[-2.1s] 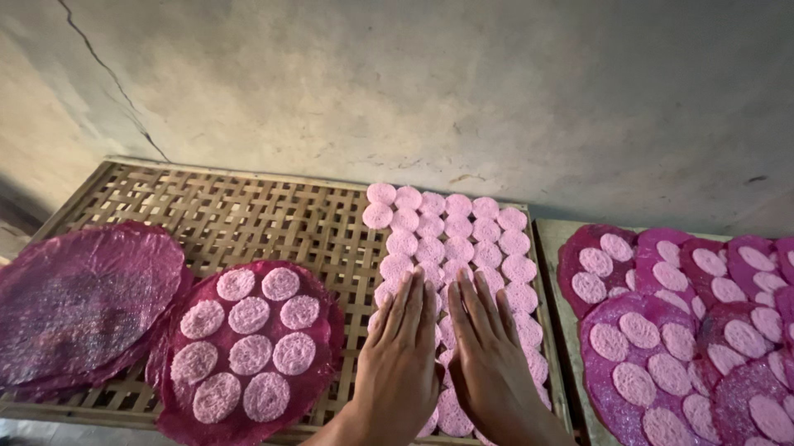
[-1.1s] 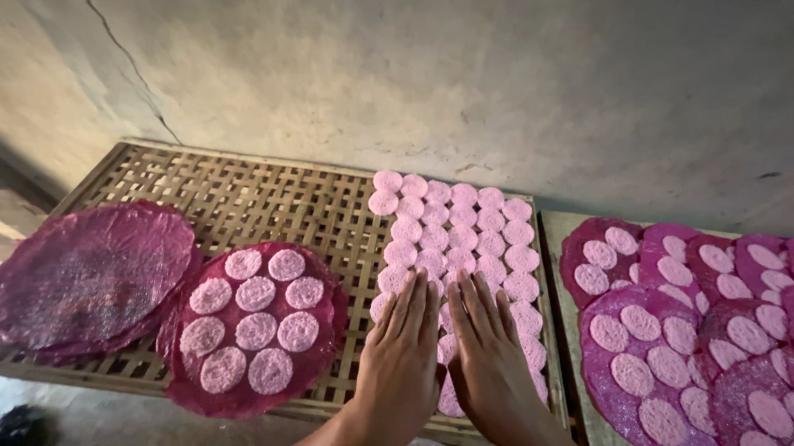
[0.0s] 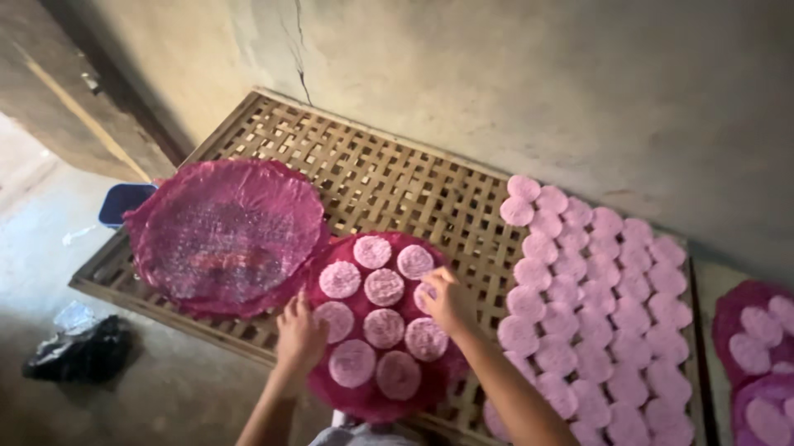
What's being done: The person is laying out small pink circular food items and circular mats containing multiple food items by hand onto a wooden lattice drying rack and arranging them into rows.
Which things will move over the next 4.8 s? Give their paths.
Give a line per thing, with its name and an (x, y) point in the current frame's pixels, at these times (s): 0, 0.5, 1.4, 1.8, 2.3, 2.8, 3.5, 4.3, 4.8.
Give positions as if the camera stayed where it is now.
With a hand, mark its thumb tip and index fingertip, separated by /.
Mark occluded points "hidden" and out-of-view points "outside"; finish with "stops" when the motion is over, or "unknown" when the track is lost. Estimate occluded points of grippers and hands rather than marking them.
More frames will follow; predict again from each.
round pink cracker: (416, 261) (431, 255) (504, 226) (516, 227) stops
round pink cracker: (372, 251) (372, 251) (350, 208) (358, 210) (470, 269) (502, 258) (507, 250) stops
round pink cracker: (427, 297) (427, 297) (396, 262) (396, 267) (396, 267) (396, 267) (440, 288) (494, 276) (500, 277)
round pink cracker: (383, 286) (383, 286) (353, 244) (356, 248) (356, 248) (356, 248) (356, 248) (356, 248) (370, 246)
round pink cracker: (426, 338) (426, 338) (376, 291) (384, 301) stops
round pink cracker: (398, 374) (398, 374) (341, 318) (351, 323) stops
round pink cracker: (339, 280) (339, 280) (316, 228) (323, 226) stops
round pink cracker: (383, 328) (383, 328) (341, 275) (350, 276) stops
round pink cracker: (333, 322) (333, 322) (298, 266) (304, 260) stops
round pink cracker: (352, 363) (352, 363) (304, 297) (315, 296) stops
round crimson mesh mat: (382, 325) (371, 319) (340, 267) (350, 265) stops
left hand: (323, 319)/(298, 290) (301, 309)/(286, 279) (283, 224)/(278, 209) (357, 216)/(350, 207) (471, 253)/(476, 248) (497, 247)/(500, 240) (440, 291)/(440, 275) (425, 241)/(433, 232) (373, 252)/(367, 245)
right hand: (419, 291)/(423, 279) (444, 254)/(441, 255) (505, 236)/(521, 222) (422, 254)/(427, 247) (480, 270)/(470, 268) (512, 263)/(521, 252) (453, 293)/(437, 294) (505, 281)/(518, 265) (406, 282)/(407, 277)

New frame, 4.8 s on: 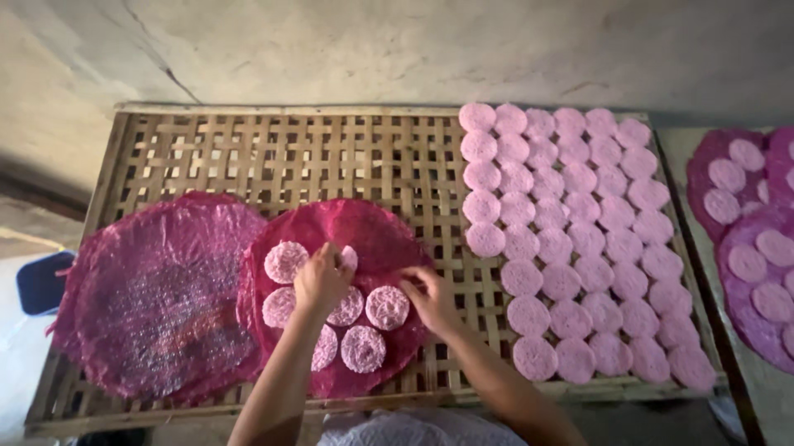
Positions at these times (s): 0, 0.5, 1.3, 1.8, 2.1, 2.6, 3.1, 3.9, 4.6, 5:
round pink cracker: (344, 260) (466, 286) (480, 267) stops
round pink cracker: (387, 307) (387, 307) (393, 307) (478, 322) (487, 306) stops
round pink cracker: (362, 349) (362, 349) (362, 349) (362, 349) (362, 349) (373, 353) (482, 356) (490, 345) stops
left hand: (349, 263)/(339, 257) (460, 273)/(456, 256) (382, 309)/(375, 295) (469, 307)/(468, 289) (475, 294)/(474, 281) (366, 354)/(367, 336) (475, 342)/(462, 315) (476, 350)/(473, 320) (444, 330)/(440, 319) (272, 272)/(250, 274)
right hand: (398, 280)/(395, 273) (475, 281)/(474, 268) (437, 315)/(435, 301) (489, 313)/(487, 301) (501, 300)/(501, 285) (523, 305)/(526, 290) (483, 345)/(481, 334) (500, 323)/(489, 312) (499, 323)/(494, 315) (407, 304)/(397, 302)

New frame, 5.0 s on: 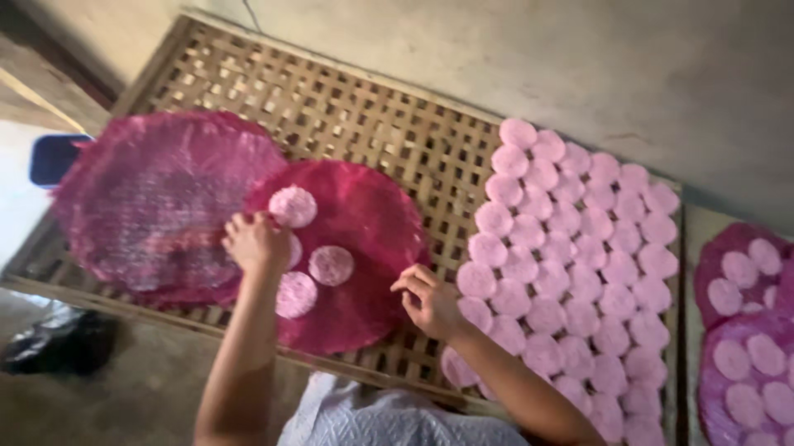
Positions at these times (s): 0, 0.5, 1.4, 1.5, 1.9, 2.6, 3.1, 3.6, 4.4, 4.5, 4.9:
round pink cracker: (293, 207) (384, 195) (496, 122) stops
round pink cracker: (331, 264) (331, 264) (344, 281) (350, 281) (459, 202) (483, 149) (492, 151) stops
round pink cracker: (288, 251) (288, 251) (288, 251) (288, 251) (288, 251) (287, 261) (286, 268) (437, 211) (483, 180) stops
round pink cracker: (294, 294) (294, 294) (294, 294) (294, 294) (294, 294) (294, 294) (294, 294) (294, 294) (294, 294) (296, 297) (304, 311)
left hand: (284, 221)/(263, 217) (368, 203)/(358, 184) (338, 280)/(337, 262) (350, 284)/(350, 267) (443, 199)/(445, 185) (427, 168)/(429, 160) (281, 265)/(292, 257) (429, 195)/(429, 178) (384, 246)/(392, 231) (343, 286)/(355, 264) (312, 306)/(307, 305)
right hand: (404, 293)/(396, 288) (395, 194)/(393, 191) (476, 146)/(479, 137) (430, 198)/(429, 205) (463, 205)/(451, 210) (474, 149)/(475, 139) (342, 261)/(337, 249) (452, 199)/(443, 194) (402, 221)/(396, 210) (372, 260)/(365, 248) (364, 276)/(361, 267)

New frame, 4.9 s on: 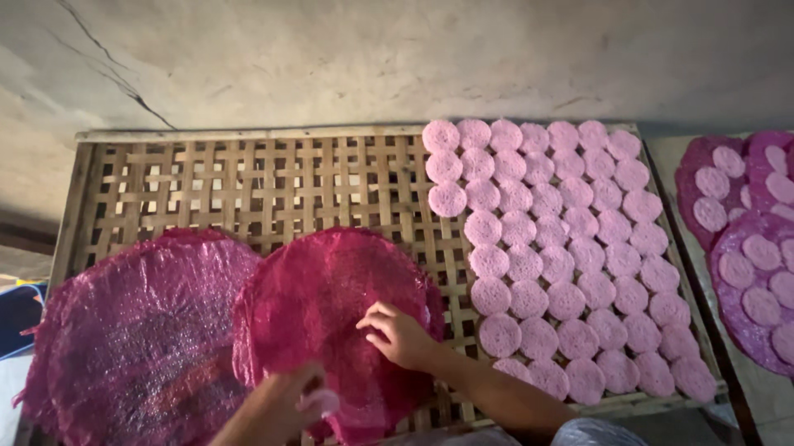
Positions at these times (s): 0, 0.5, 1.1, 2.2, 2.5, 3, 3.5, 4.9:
round pink cracker: (321, 403) (439, 277) (442, 225) stops
round pink cracker: hidden hidden hidden (384, 327) (387, 323) (404, 297) (444, 264) (447, 254)
round pink cracker: hidden hidden hidden (333, 259) (333, 259) (333, 259) (345, 253) (449, 292)
round pink cracker: hidden hidden hidden (361, 292) (361, 292) (361, 292) (361, 292) (425, 338)
round crimson mesh mat: (337, 331) (337, 331) (337, 331) (187, 311) (151, 327) (136, 326) stops
left hand: (328, 395)/(322, 396) (431, 257)/(421, 240) (422, 215)/(413, 200) (57, 315)/(58, 314) (27, 342)/(16, 344) (333, 287)/(327, 268) (339, 250)/(328, 240) (418, 351)/(413, 329)
right hand: (367, 339)/(360, 331) (445, 258)/(436, 249) (450, 219)/(452, 197) (236, 443)/(224, 436) (356, 330)/(363, 319) (414, 304)/(418, 294) (453, 257)/(454, 247) (446, 330)/(432, 323)

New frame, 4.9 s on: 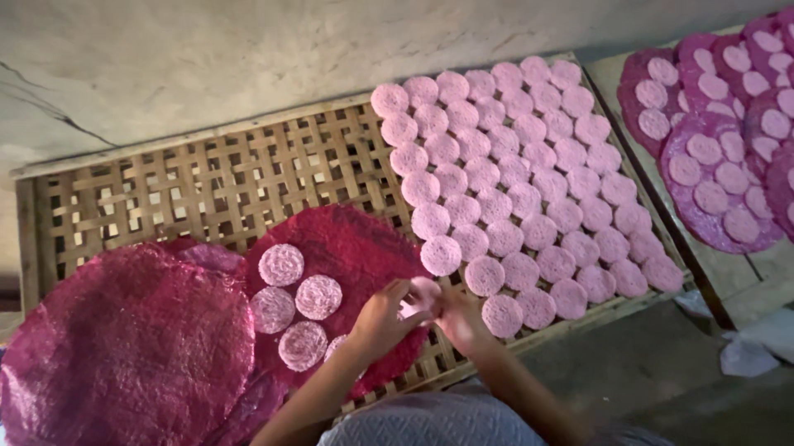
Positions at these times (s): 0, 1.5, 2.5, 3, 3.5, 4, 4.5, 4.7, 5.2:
round pink cracker: (422, 297) (449, 289) stops
round pink cracker: (319, 297) (309, 291) (393, 174) (362, 116) stops
round pink cracker: (280, 265) (280, 265) (281, 269) (293, 264) (343, 168) (366, 135) (374, 142) stops
round pink cracker: (303, 346) (303, 346) (303, 346) (303, 346) (303, 346) (303, 346) (318, 355) (316, 361) (362, 229)
left hand: (418, 309)/(409, 291) (352, 305)/(346, 291) (297, 275)/(265, 254) (283, 256)/(271, 261) (324, 170)/(321, 165) (338, 196)/(334, 187) (320, 357)/(322, 332) (312, 363)/(313, 345) (357, 256)/(340, 232)
right hand: (440, 286)/(426, 283) (474, 325)/(480, 310) (394, 175)/(391, 164) (371, 107)/(367, 98) (349, 166)/(340, 170) (374, 130)/(374, 115) (345, 297)/(335, 284) (346, 299)/(337, 285) (375, 219)/(362, 217)

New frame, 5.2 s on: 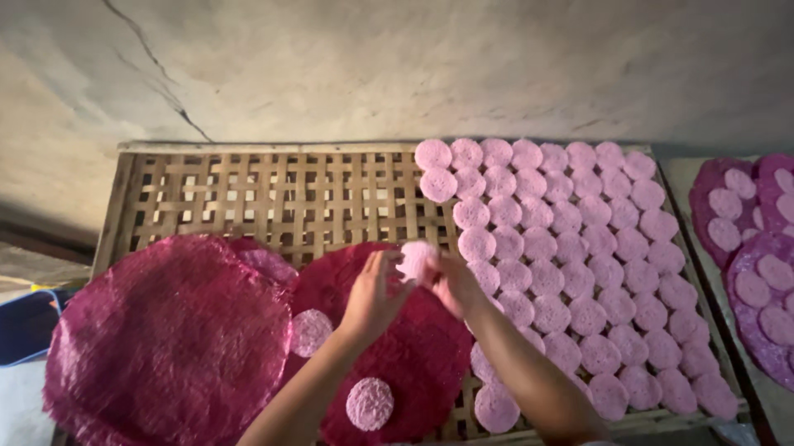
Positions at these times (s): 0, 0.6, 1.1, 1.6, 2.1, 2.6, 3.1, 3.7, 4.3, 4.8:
round pink cracker: (417, 261) (438, 213) stops
round pink cracker: (310, 332) (318, 330) (425, 280) (448, 246) (449, 244) (449, 244) (449, 244) (450, 246) (447, 247) (455, 247)
round pink cracker: (370, 404) (370, 404) (370, 404) (370, 395) (262, 369) (278, 370) (435, 297) (455, 282) (456, 277) (462, 278)
round dark red mesh mat: (378, 341) (378, 341) (378, 341) (362, 336) (198, 340) stops
left hand: (410, 286)/(399, 260) (318, 324)/(313, 310) (341, 296)/(317, 267) (291, 289)/(291, 284) (196, 355)/(164, 341) (291, 362)/(270, 358) (424, 298)/(420, 276) (440, 257)/(430, 252) (440, 250)/(430, 238) (442, 260)/(436, 243)
right hand: (430, 254)/(416, 250) (433, 220)/(441, 201) (430, 283)/(425, 277) (458, 245)/(460, 226) (372, 308)/(369, 300) (317, 365)/(304, 355) (446, 295)/(443, 281) (464, 280)/(467, 262) (447, 294)/(445, 290) (451, 307)/(449, 297)

